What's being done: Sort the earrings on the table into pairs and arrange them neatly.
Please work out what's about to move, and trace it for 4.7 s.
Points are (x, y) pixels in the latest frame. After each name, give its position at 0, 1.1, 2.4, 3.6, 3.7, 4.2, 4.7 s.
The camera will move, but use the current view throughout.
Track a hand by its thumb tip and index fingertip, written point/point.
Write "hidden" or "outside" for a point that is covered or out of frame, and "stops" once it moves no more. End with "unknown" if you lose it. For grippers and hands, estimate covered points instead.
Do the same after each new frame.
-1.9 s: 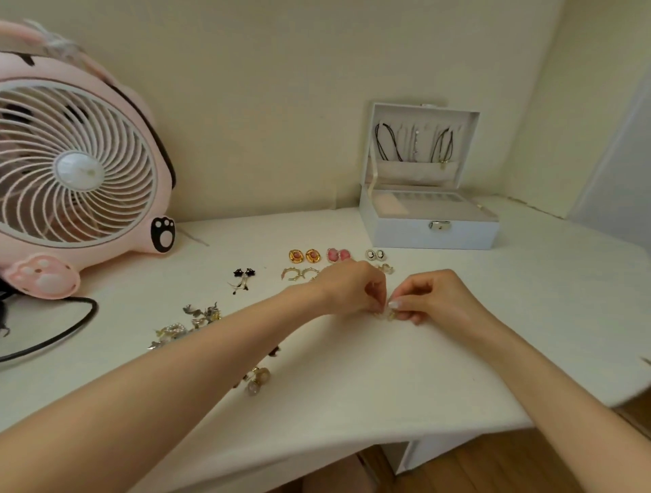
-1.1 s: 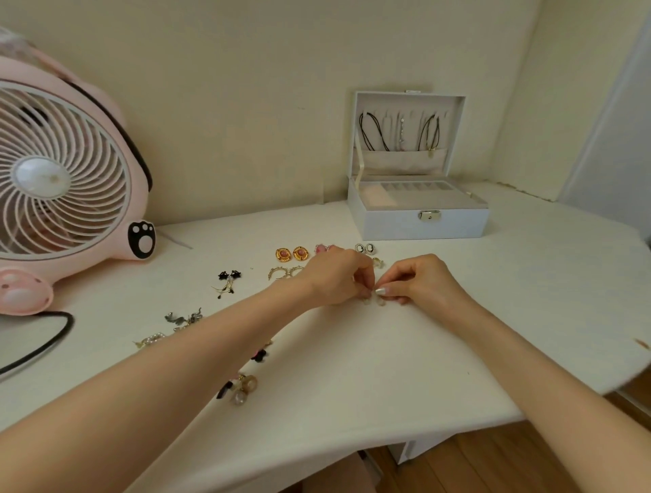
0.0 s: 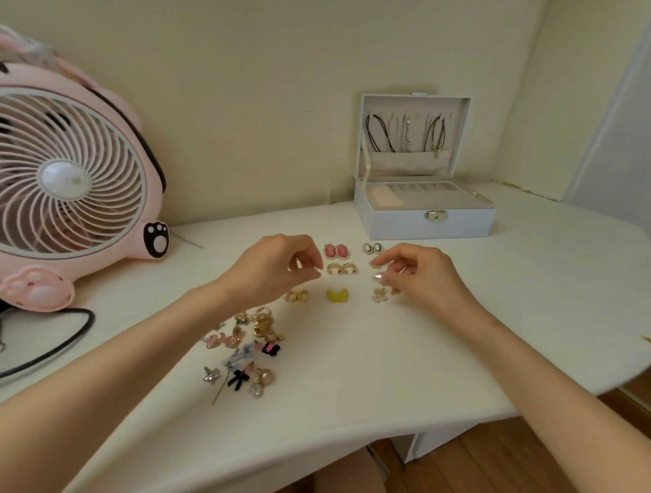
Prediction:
pink star earring with silver back: hidden (156, 355) (144, 293) (167, 300) (169, 301) (170, 292) (176, 295)
pink star earring with silver back: (212, 375) (212, 375) (212, 375) (212, 375) (212, 375) (212, 375) (199, 313)
left hand: (321, 269)/(322, 265) (149, 305)/(139, 307) (145, 292)/(143, 291) (168, 293)/(171, 291) (170, 299)/(175, 292) (173, 293)/(173, 287) (177, 297)/(182, 290)
right hand: (375, 278)/(374, 267) (159, 347)/(154, 338) (220, 294)/(206, 298) (236, 311)/(229, 304) (235, 314)/(228, 307) (230, 316)/(227, 311) (196, 318)/(207, 313)

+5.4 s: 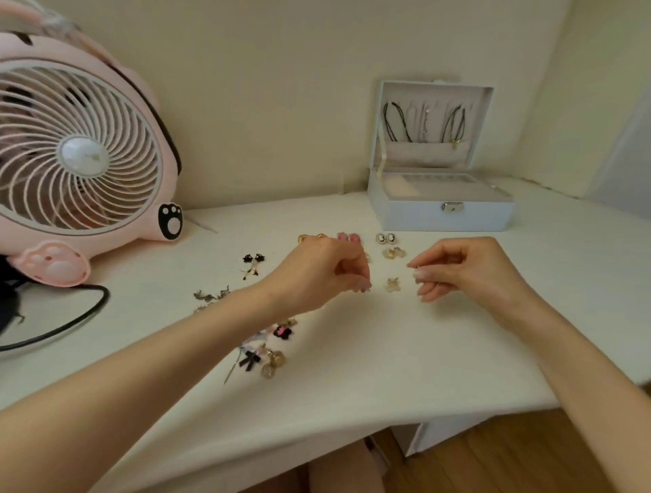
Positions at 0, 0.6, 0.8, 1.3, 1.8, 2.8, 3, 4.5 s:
pink star earring with silver back: (366, 286) (417, 281) (416, 281) hidden hidden (418, 280) stops
pink star earring with silver back: (415, 272) (424, 282) (423, 282) (429, 280) (429, 281) (428, 281) (428, 282) hidden
left hand: (367, 281)/(366, 282) (424, 273)/(424, 269) (420, 269)/(419, 267) (422, 255)/(414, 259) (430, 263)/(420, 256) (425, 285)/(415, 269) (409, 289)/(404, 271) (325, 275)/(329, 272)
right hand: (414, 279)/(414, 271) (424, 287)/(423, 277) (423, 284)/(422, 278) (428, 282)/(429, 278) (428, 283)/(429, 279) (424, 281)/(424, 275) (417, 280)/(421, 273) (362, 273)/(358, 271)

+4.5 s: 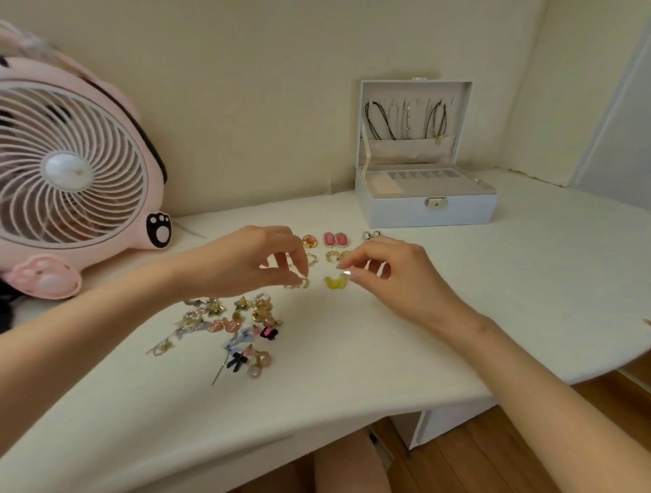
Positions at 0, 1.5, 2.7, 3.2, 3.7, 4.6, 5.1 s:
small gold rhinestone earring: (162, 348) hidden (141, 266) (146, 260) (142, 258) (137, 263) (142, 265)
small gold rhinestone earring: hidden hidden hidden hidden hidden (190, 319) (191, 281)
black and pink bear earring: (269, 332) (263, 330) (260, 348) stops
left hand: (306, 276)/(311, 273) (169, 342)/(180, 324) (154, 270)/(164, 258) (156, 260)/(168, 254) (153, 261)/(165, 252) (159, 272)/(166, 256) (154, 260)/(160, 252)
right hand: (344, 272)/(339, 270) (263, 320)/(250, 323) (253, 283)/(230, 285) (219, 285)/(202, 296) (214, 310)/(201, 312) (186, 318)/(183, 313) (185, 280)/(190, 274)

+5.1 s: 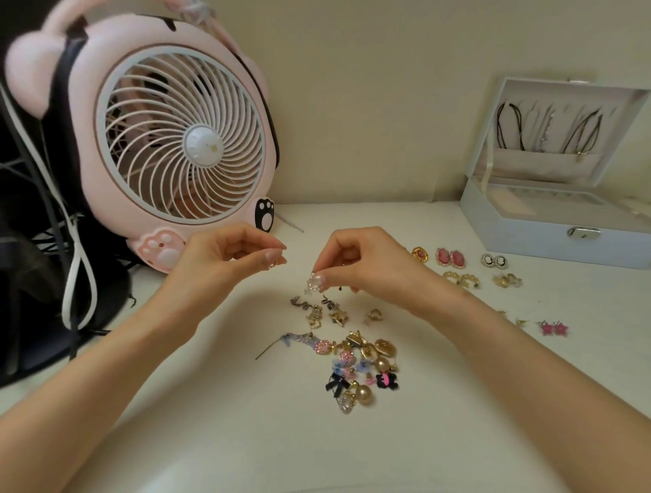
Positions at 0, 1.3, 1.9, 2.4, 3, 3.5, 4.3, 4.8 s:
small gold rhinestone earring: (277, 260) (299, 270) (421, 318) (413, 352) (422, 345) (418, 330) (413, 323) hidden
small gold rhinestone earring: (314, 284) (369, 290) (493, 327) (476, 363) (450, 351) (437, 332) (425, 327) (427, 327)
left hand: (281, 254)/(287, 246) (295, 268)/(307, 262) (417, 317)/(429, 311) (432, 347)/(417, 345) (429, 337)/(428, 334) (427, 324)/(424, 305) (421, 309)/(411, 299) (360, 304)/(377, 298)
right hand: (308, 282)/(314, 275) (369, 287)/(363, 283) (485, 330)/(494, 320) (474, 362)/(468, 351) (441, 344)/(437, 336) (434, 328)/(431, 321) (421, 323)/(419, 315) (398, 354)/(386, 319)

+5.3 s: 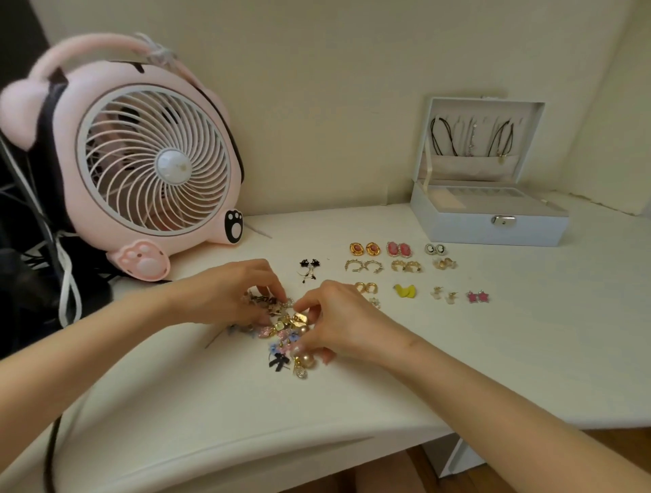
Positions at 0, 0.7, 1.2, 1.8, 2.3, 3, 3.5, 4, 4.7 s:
black flower dangle earring: (304, 267) (302, 261) (282, 290) stops
black flower dangle earring: (314, 267) (310, 272) (292, 290) stops
blue butterfly threader earring: (226, 334) (226, 334) (226, 334) (226, 334) (226, 334) (223, 333) (252, 305) (242, 313) (242, 313)
small gold and pink earring: hidden hidden (257, 301) (247, 289) (241, 284) (234, 276) (237, 279) (236, 275) (239, 274)
left hand: (274, 319)/(292, 302) (239, 320)/(245, 303) (262, 307)/(258, 298) (244, 280)/(244, 282) (243, 279)/(244, 278) (235, 271)/(231, 268) (239, 273)/(230, 270) (238, 269)/(229, 269) (240, 269)/(239, 262)
right hand: (288, 354)/(292, 307) (332, 276)/(316, 276) (279, 273)/(259, 274) (266, 299)/(261, 299) (265, 298)/(255, 300) (222, 340)/(216, 330) (251, 300)/(248, 298) (285, 299)/(257, 309) (276, 329)/(269, 323)

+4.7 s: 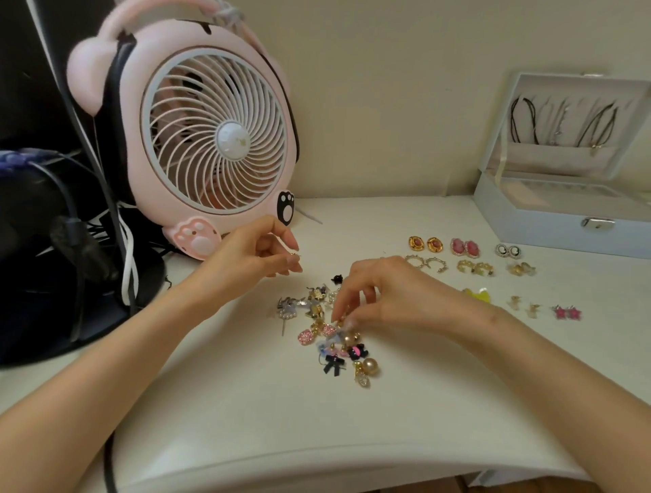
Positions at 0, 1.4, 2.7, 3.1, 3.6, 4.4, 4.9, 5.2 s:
small gold and pink earring: (295, 261) (313, 268) (467, 344) (470, 336) (479, 335) hidden hidden hidden
small gold and pink earring: hidden (368, 324) (497, 341) (522, 350) (505, 337) (481, 320) hidden hidden
left hand: (297, 257)/(297, 249) (322, 256)/(332, 255) (470, 342)/(475, 335) (462, 305)/(477, 304) (447, 344)/(483, 339) (455, 330)/(479, 318) (327, 253)/(344, 250) (300, 276)/(304, 276)
right hand: (335, 326)/(327, 319) (366, 329)/(372, 325) (491, 340)/(506, 340) (522, 329)/(518, 325) (481, 327)/(484, 316) (487, 318)/(487, 319) (470, 308)/(468, 313) (414, 310)/(409, 312)

